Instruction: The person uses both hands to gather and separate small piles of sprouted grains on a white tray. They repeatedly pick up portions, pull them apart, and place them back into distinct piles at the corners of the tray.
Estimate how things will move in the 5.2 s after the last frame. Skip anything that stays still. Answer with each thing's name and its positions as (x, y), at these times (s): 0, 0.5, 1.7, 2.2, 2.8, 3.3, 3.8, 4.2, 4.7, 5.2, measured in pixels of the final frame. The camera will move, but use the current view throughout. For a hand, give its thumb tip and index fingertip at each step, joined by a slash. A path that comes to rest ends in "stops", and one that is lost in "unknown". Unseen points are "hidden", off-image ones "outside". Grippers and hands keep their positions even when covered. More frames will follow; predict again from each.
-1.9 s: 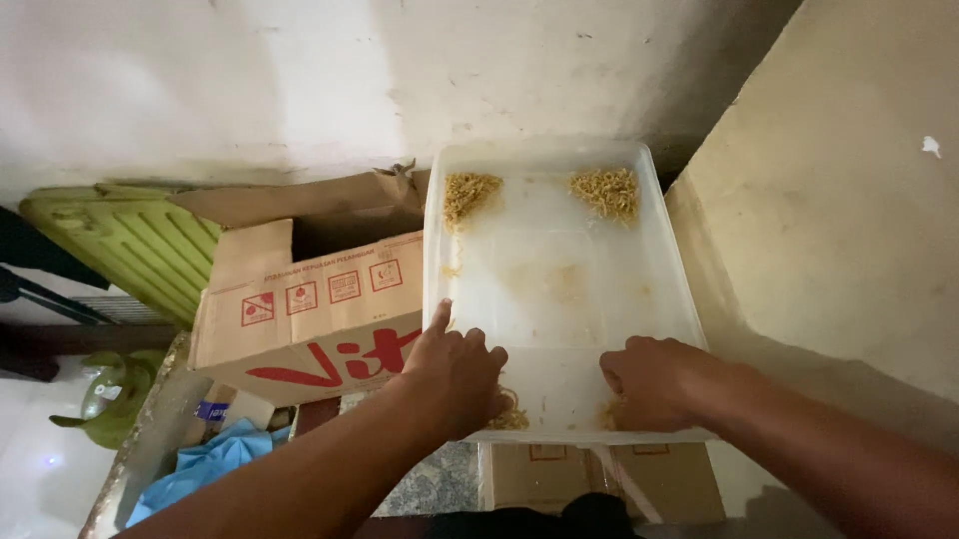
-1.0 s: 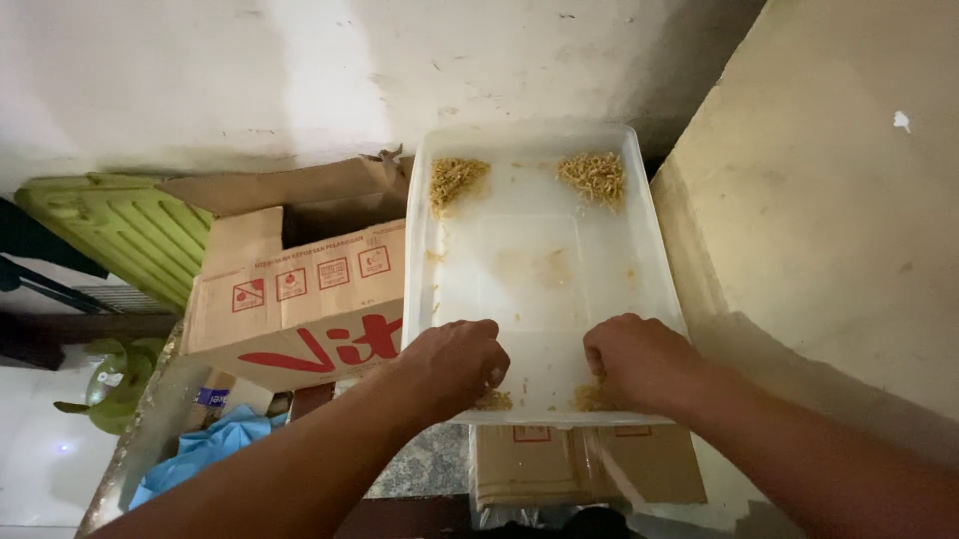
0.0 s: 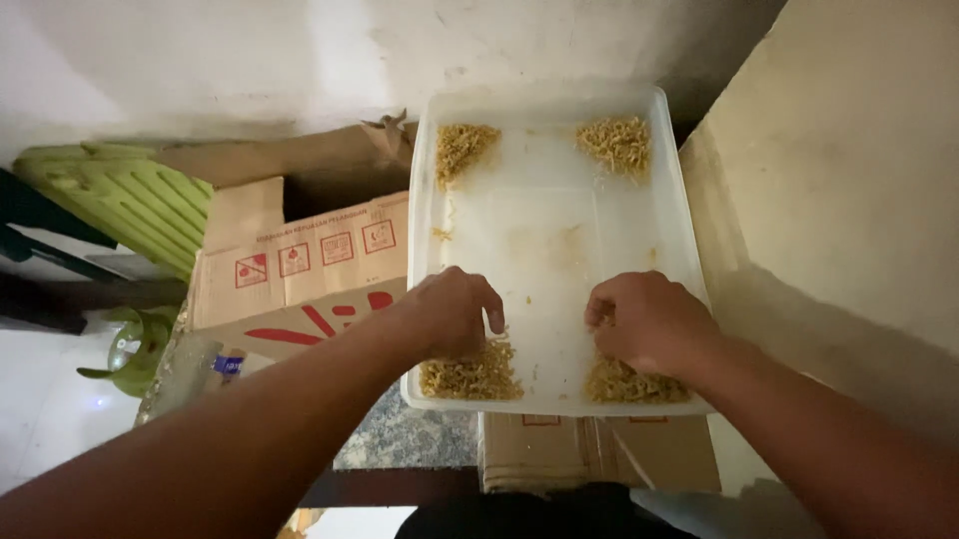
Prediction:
pile of yellow noodle-like strands: (470, 374) (471, 378) (476, 385) (476, 386) (468, 384) (468, 384) (468, 384) (476, 394) (439, 328) (442, 324)
left hand: (469, 343)/(494, 334) (470, 334)/(493, 320) (494, 346)/(503, 337) (503, 314)/(499, 315) (492, 299)/(503, 279) (522, 325)/(523, 301) (518, 334)/(526, 277) (530, 385)/(525, 365) (529, 381)/(521, 390) (518, 382)/(533, 387)
right hand: (604, 346)/(603, 334) (593, 347)/(593, 335) (587, 341)/(583, 326) (571, 328)/(582, 323) (565, 307)/(572, 302) (557, 321)/(569, 316) (543, 346)/(554, 331) (573, 389)/(579, 368) (574, 324)/(569, 347) (604, 386)/(593, 371)

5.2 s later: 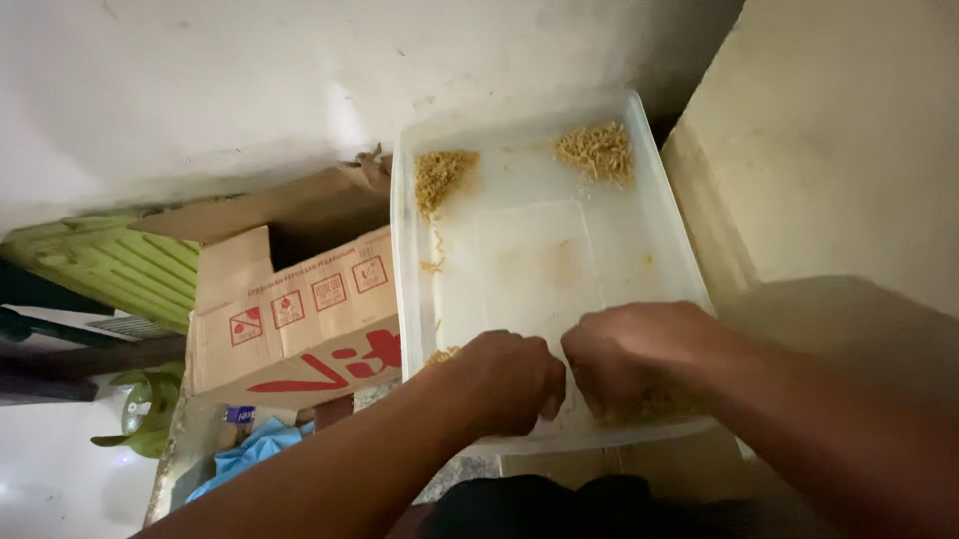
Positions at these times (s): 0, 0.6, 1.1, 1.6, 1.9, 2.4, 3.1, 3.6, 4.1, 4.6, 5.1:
pile of yellow noodle-like strands: (444, 359) (506, 424) (488, 416) (477, 416) (474, 414) (470, 416) (476, 421) stops
left hand: (527, 412)/(544, 414) (526, 404)/(537, 344) (496, 403)/(490, 395) (494, 366)/(485, 375) (492, 376)/(507, 375) (494, 376)/(510, 375) (489, 380)/(505, 354) (452, 400)/(480, 390) (480, 372)/(476, 379) (488, 369)/(497, 371) (482, 351)/(480, 364)
right hand: (614, 412)/(602, 393) (598, 353)/(610, 329) (644, 368)/(627, 361) (635, 366)/(617, 358) (634, 377)/(603, 356) (623, 361)/(605, 356) (634, 368)/(612, 368) (627, 358)/(612, 367) (640, 357)/(619, 358) (611, 365)/(606, 358) (601, 368)/(595, 361)

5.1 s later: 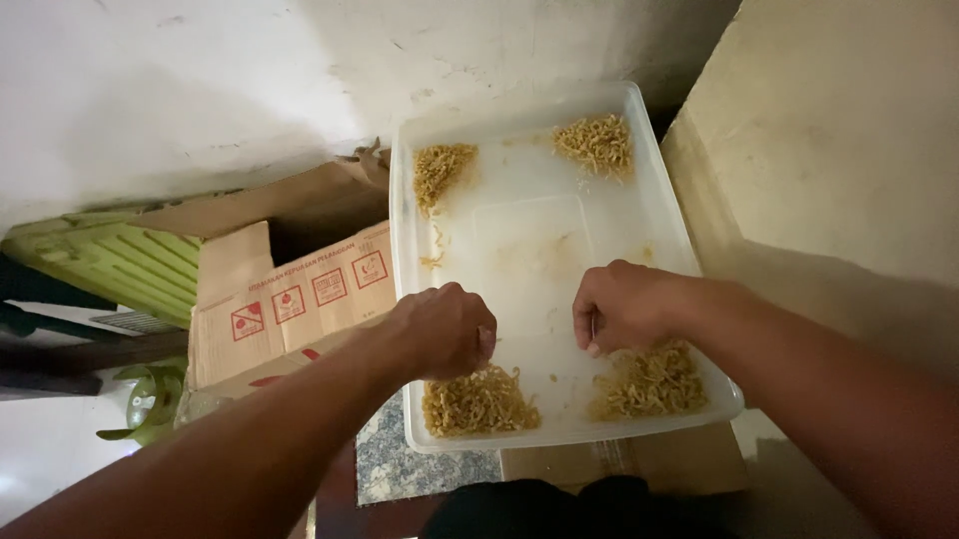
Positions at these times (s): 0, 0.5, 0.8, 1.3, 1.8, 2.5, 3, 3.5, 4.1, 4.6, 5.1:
pile of yellow noodle-like strands: (477, 404) (477, 404) (477, 404) (477, 404) (477, 404) (477, 404) (477, 404) (477, 404) (485, 412) (490, 412) (507, 412)
left hand: (480, 337)/(478, 350) (486, 349)/(488, 353) (497, 364)/(506, 337) (500, 355)/(491, 329) (499, 350)/(498, 333) (496, 348)/(497, 355) (488, 363)/(492, 352) (491, 374)/(492, 347) (511, 379)/(503, 382) (542, 390)/(536, 387) (531, 401)/(515, 398)
right hand: (599, 354)/(593, 347) (579, 359)/(584, 354) (579, 350)/(579, 350) (568, 352)/(573, 355) (558, 346)/(563, 344) (552, 338)/(554, 341) (564, 301)/(552, 308) (612, 325)/(597, 326) (597, 360)/(574, 367) (575, 361)/(560, 345) (589, 376)/(570, 370)

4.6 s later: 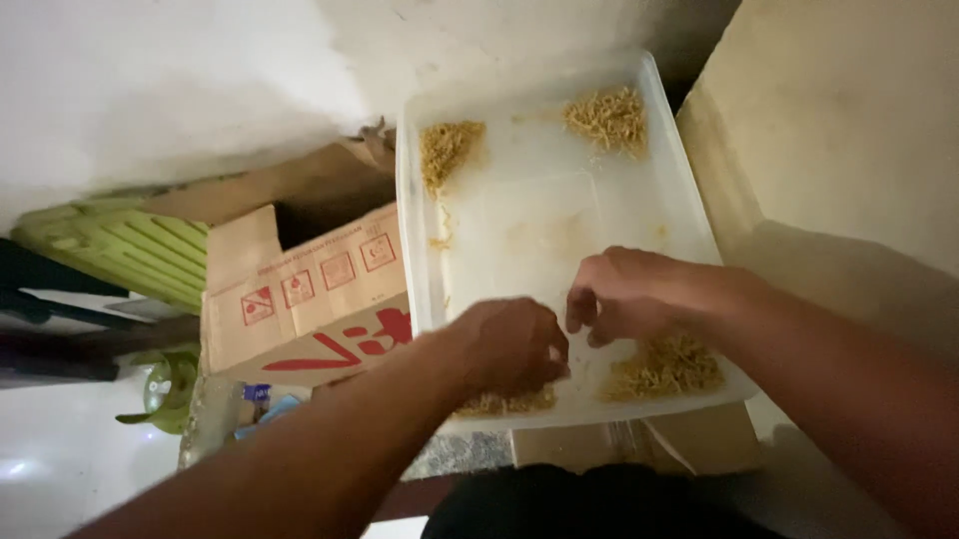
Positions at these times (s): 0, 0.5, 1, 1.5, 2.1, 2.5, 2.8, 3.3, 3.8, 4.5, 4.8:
pile of yellow noodle-like strands: (506, 401) (524, 402) (535, 394) (536, 395) (537, 395) (527, 393) (542, 393) (455, 332) (456, 327) (457, 317) (453, 324)
pile of yellow noodle-like strands: (665, 370) (667, 371) (667, 367) (667, 371) (669, 369) (674, 370) (673, 369) (675, 376) (686, 372) (678, 360) (675, 364)
left hand: (560, 379)/(553, 376) (548, 391)/(531, 386) (529, 371)/(533, 380) (535, 360)/(529, 379) (539, 371)/(537, 377) (521, 364)/(521, 364) (552, 381)/(526, 385) (573, 389)/(556, 391) (566, 392)/(540, 388) (546, 385)/(558, 382) (548, 391)/(567, 388)
right hand: (593, 349)/(578, 332) (608, 364)/(587, 358) (605, 346)/(587, 354) (606, 365)/(590, 359) (612, 369)/(590, 357) (607, 366)/(592, 360) (600, 338)/(592, 359) (608, 385)/(583, 380) (615, 392)/(603, 391) (614, 377)/(601, 386) (630, 385)/(603, 391)

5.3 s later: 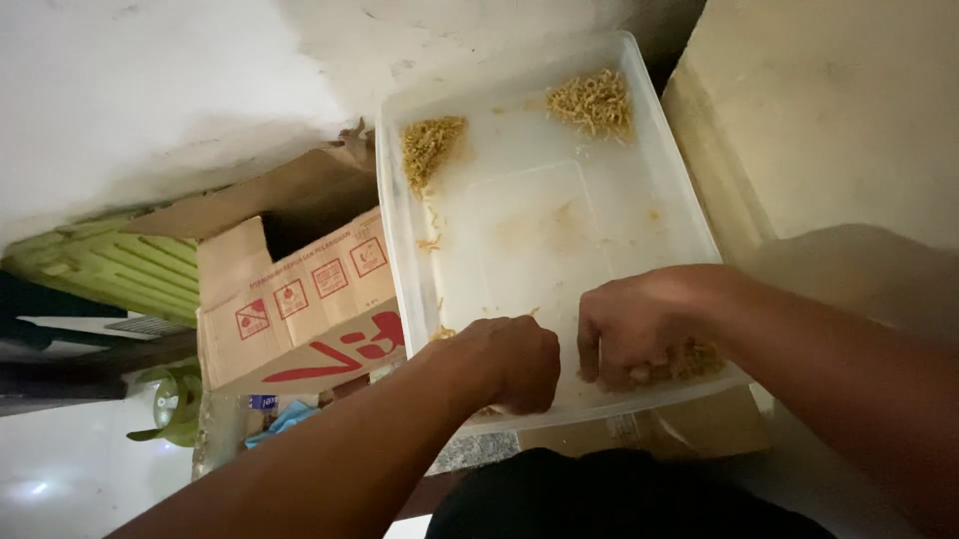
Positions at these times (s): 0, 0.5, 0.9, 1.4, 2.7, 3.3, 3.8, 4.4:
pile of yellow noodle-like strands: (674, 362) (668, 363) (661, 369) (661, 373) (654, 382) (658, 380) (659, 376) (653, 373)
left hand: (521, 393)/(517, 395) (535, 375)/(542, 362) (530, 368)/(522, 369) (520, 349)/(510, 305) (548, 411)/(562, 401) (525, 394)/(523, 406) (513, 392)/(534, 391) (516, 363)/(508, 368)
right hand: (621, 389)/(594, 386) (609, 334)/(605, 335) (640, 357)/(628, 344) (621, 352)/(638, 317) (618, 382)/(606, 364) (597, 392)/(598, 382) (590, 397)/(580, 388) (573, 384)/(572, 381)

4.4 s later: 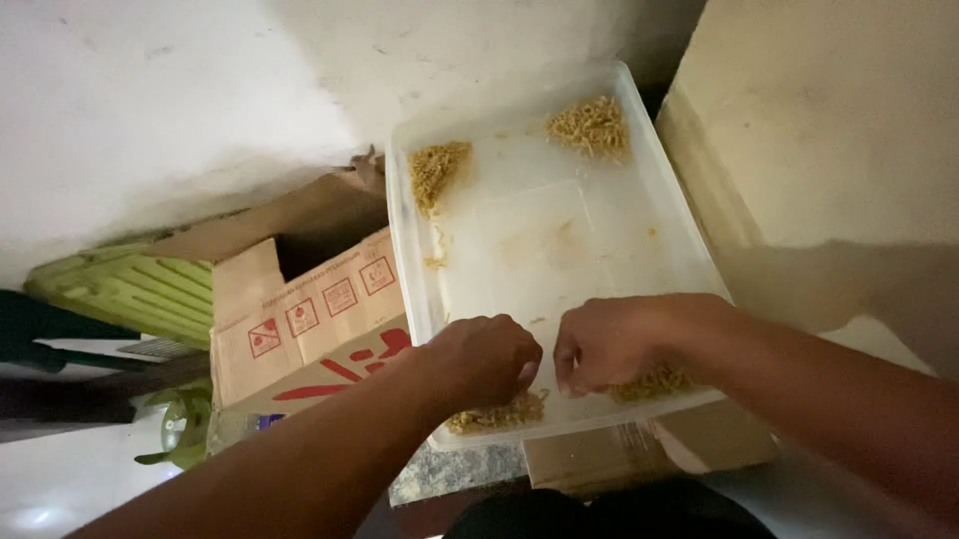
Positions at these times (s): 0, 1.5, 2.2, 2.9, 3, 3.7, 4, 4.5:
left hand: (522, 375)/(514, 379) (532, 331)/(526, 337) (525, 327)/(516, 330) (539, 312)/(542, 319) (545, 315)/(546, 321) (538, 302)/(541, 310) stops
right hand: (578, 395)/(577, 393) (544, 349)/(553, 348) (528, 343)/(545, 339) (562, 322)/(573, 326) (563, 321)/(588, 333) (559, 316)/(566, 319) (556, 312)/(558, 309) (556, 303)/(570, 318)

